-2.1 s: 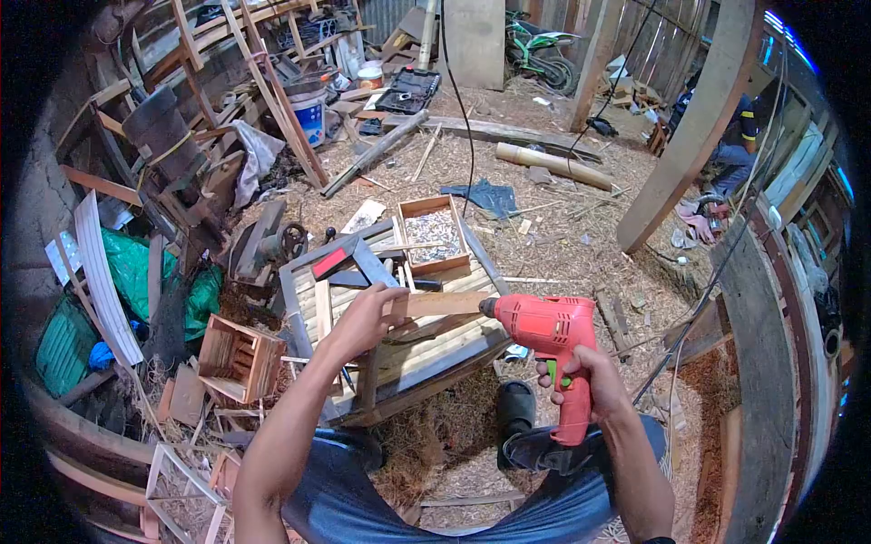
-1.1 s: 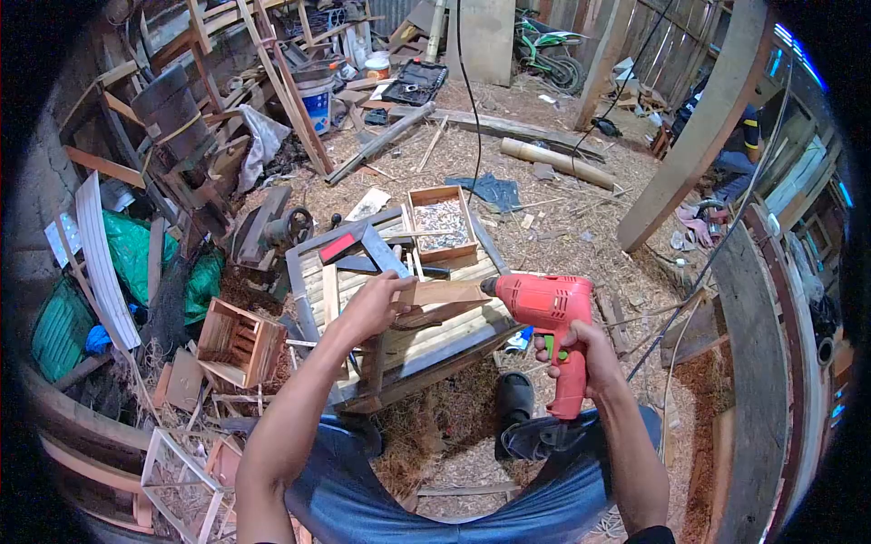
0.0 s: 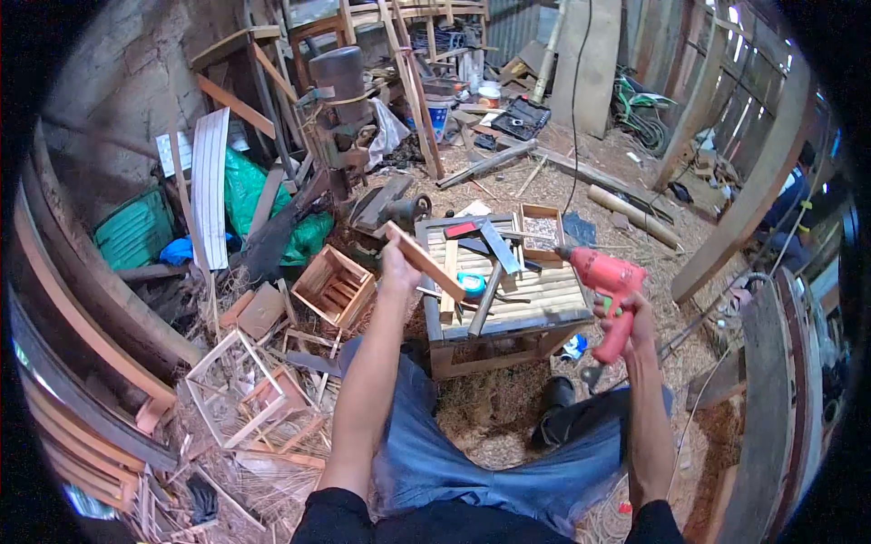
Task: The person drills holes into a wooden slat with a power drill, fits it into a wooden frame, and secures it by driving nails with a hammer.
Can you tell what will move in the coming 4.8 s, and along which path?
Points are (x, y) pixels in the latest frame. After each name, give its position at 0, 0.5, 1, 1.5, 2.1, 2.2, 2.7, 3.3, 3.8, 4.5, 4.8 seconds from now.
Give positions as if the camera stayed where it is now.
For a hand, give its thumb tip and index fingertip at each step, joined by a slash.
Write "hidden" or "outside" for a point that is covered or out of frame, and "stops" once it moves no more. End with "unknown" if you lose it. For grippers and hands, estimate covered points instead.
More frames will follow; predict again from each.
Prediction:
red power drill: (608, 275) (561, 245) (569, 249) (573, 250) (548, 268) (541, 268) (513, 276) (502, 282) (500, 283) (492, 277) (493, 277)
short brown wooden slat: (423, 261) (420, 285) (487, 281) (420, 263) (415, 303) (417, 302) (409, 283) stops
left hand: (390, 223)/(405, 228) (442, 242)/(444, 245) (502, 290)/(494, 290) (448, 268)/(456, 260) (436, 280)/(437, 282) (429, 278)/(430, 271) stops
right hand: (623, 296)/(601, 286) (572, 269)/(555, 256) (584, 278)/(563, 267) (583, 273)/(564, 261) (565, 284)/(545, 272) (559, 282)/(540, 269) (519, 292)/(507, 281) (508, 291)/(498, 279) (507, 291)/(496, 280) (496, 286)/(490, 276) (499, 284)/(491, 271)

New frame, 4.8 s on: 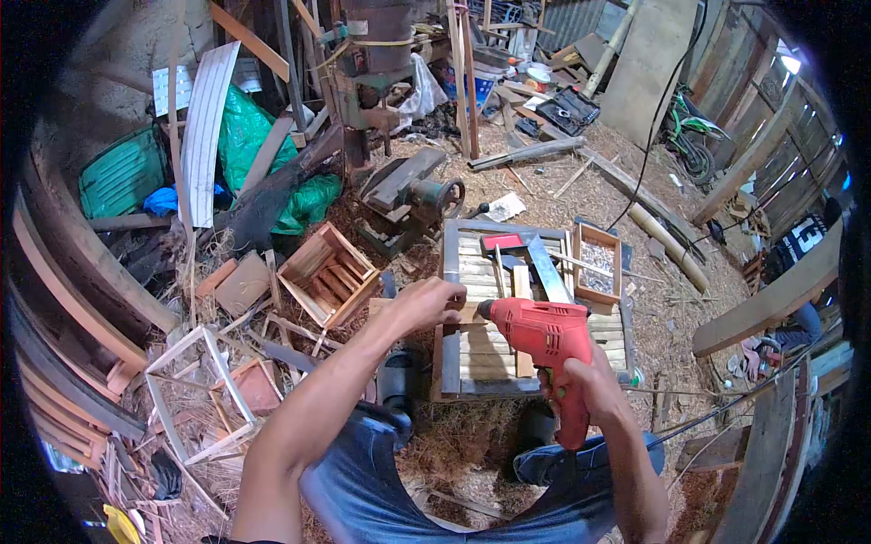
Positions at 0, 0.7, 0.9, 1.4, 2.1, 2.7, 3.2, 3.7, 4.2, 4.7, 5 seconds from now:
red power drill: (544, 333) (610, 326) (569, 304) (533, 301) (541, 310) stops
short brown wooden slat: (433, 311) (465, 289) (462, 275) (471, 279) (238, 316) (194, 224) hidden hidden hidden hidden hidden
pale wooden box frame: (207, 396) (207, 396) (207, 396) (207, 396) (207, 396) (165, 322) (747, 128) hidden hidden hidden hidden
left hand: (461, 316)/(458, 294) (473, 293)/(468, 268) (474, 248)/(465, 233) (463, 246)/(448, 221) (221, 305)/(220, 293) (115, 330)/(115, 318) outside unknown
right hand: (565, 368)/(552, 338) (619, 371)/(611, 325) (580, 347)/(597, 288) (548, 336)/(548, 288) (268, 338)/(269, 326) (189, 285)/(207, 260) unknown

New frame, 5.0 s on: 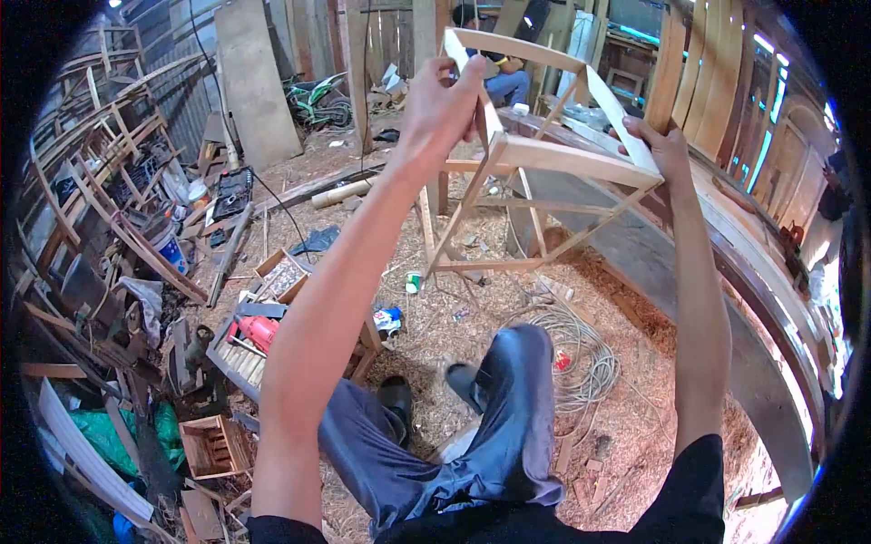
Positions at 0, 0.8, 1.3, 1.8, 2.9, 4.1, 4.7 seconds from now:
short brown wooden slat: (666, 75) (506, 232) (474, 248) (448, 270) (450, 283) (453, 287) (459, 285)
pale wooden box frame: (544, 143) (459, 278) (450, 293) stops
left hand: (490, 57)/(466, 68) (416, 263)/(416, 266) (413, 274)/(407, 270) (410, 260)/(411, 257) (424, 286)/(431, 278) (422, 288)/(428, 283) (442, 287)/(440, 282)
right hand: (625, 114)/(629, 112) (502, 265)/(513, 247) (489, 270)/(490, 265) (477, 279)/(476, 270) (471, 285)/(469, 274) (477, 273)/(472, 283) (480, 270)/(477, 284)

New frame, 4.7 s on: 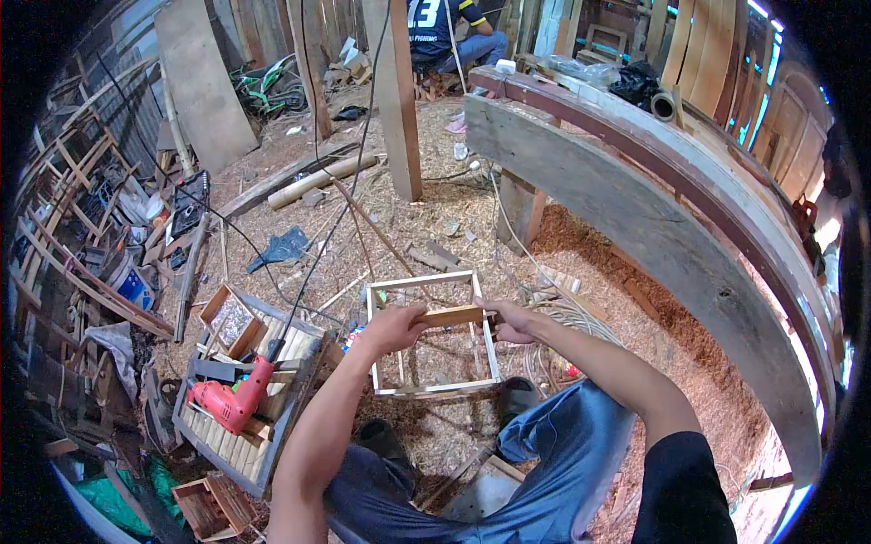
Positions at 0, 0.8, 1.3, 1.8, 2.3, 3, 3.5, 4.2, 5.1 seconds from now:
short brown wooden slat: (446, 317) (444, 317) (440, 318) (429, 322) (420, 327) (419, 324) (422, 325) (434, 324) (440, 322)
left hand: (425, 322)/(421, 314) (431, 321)/(421, 312) (426, 322)/(425, 316) (430, 321)/(426, 313) (360, 326)/(357, 348) (376, 311)/(381, 321) (382, 315)/(382, 325) (378, 316)/(383, 325) (386, 315)/(395, 328)
right hand: (474, 293)/(471, 309) (493, 282)/(479, 302) (471, 303)/(469, 307) (465, 322)/(459, 299) (461, 324)/(460, 314) (458, 326)/(455, 313) (459, 326)/(460, 315) (482, 278)/(487, 269) (492, 287)/(482, 321)

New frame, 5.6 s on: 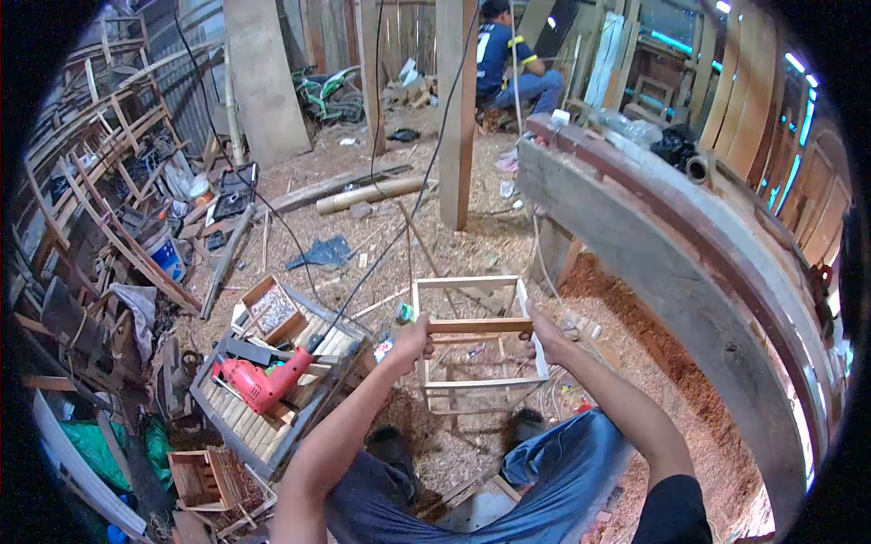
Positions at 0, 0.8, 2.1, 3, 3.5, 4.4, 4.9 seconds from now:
short brown wooden slat: (478, 326) (309, 176) (125, 430) (158, 414) (155, 408) (165, 396) (170, 389)
pale wooden box frame: (478, 336) (313, 196) (127, 410) (160, 400) (162, 398) (174, 386) (173, 381)
left hand: (421, 309)/(429, 329) (174, 188)/(207, 223) (106, 450)/(109, 441) (126, 429)/(136, 426) (125, 422)/(144, 421) (128, 419)/(150, 414) (126, 417)/(149, 413)
right hand: (528, 298)/(518, 319) (453, 108)/(425, 144) (130, 408)/(127, 353) (192, 387)/(180, 363) (169, 372)/(169, 364) (182, 405)/(155, 393) (200, 329)/(204, 331)

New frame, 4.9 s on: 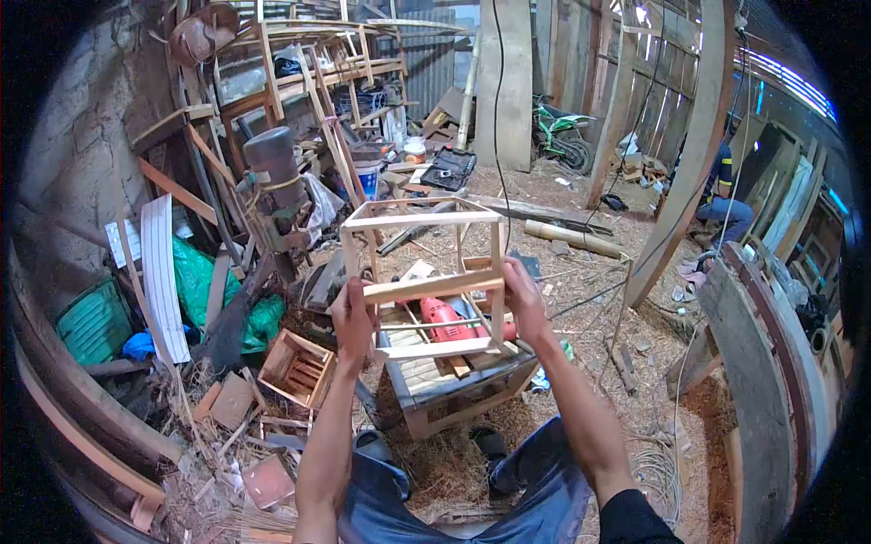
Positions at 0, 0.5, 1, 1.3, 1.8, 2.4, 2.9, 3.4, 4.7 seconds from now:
short brown wooden slat: (430, 286) (439, 309) (433, 287) (437, 284) (435, 284) (428, 275) (427, 264) (430, 285) (429, 308)
left hand: (353, 277)/(374, 290) (370, 298)/(380, 302) (362, 276)/(372, 284) (366, 278)/(377, 289) (366, 275)/(375, 286) (353, 266)/(371, 277) (360, 263)/(372, 260) (344, 277)/(374, 286) (346, 303)/(370, 304)
right hand: (510, 261)/(491, 264) (499, 283)/(486, 274) (498, 280)/(488, 260) (501, 275)/(492, 257) (498, 270)/(488, 257) (493, 263)/(486, 254) (498, 251)/(491, 262) (514, 269)/(494, 274) (495, 305)/(492, 289)

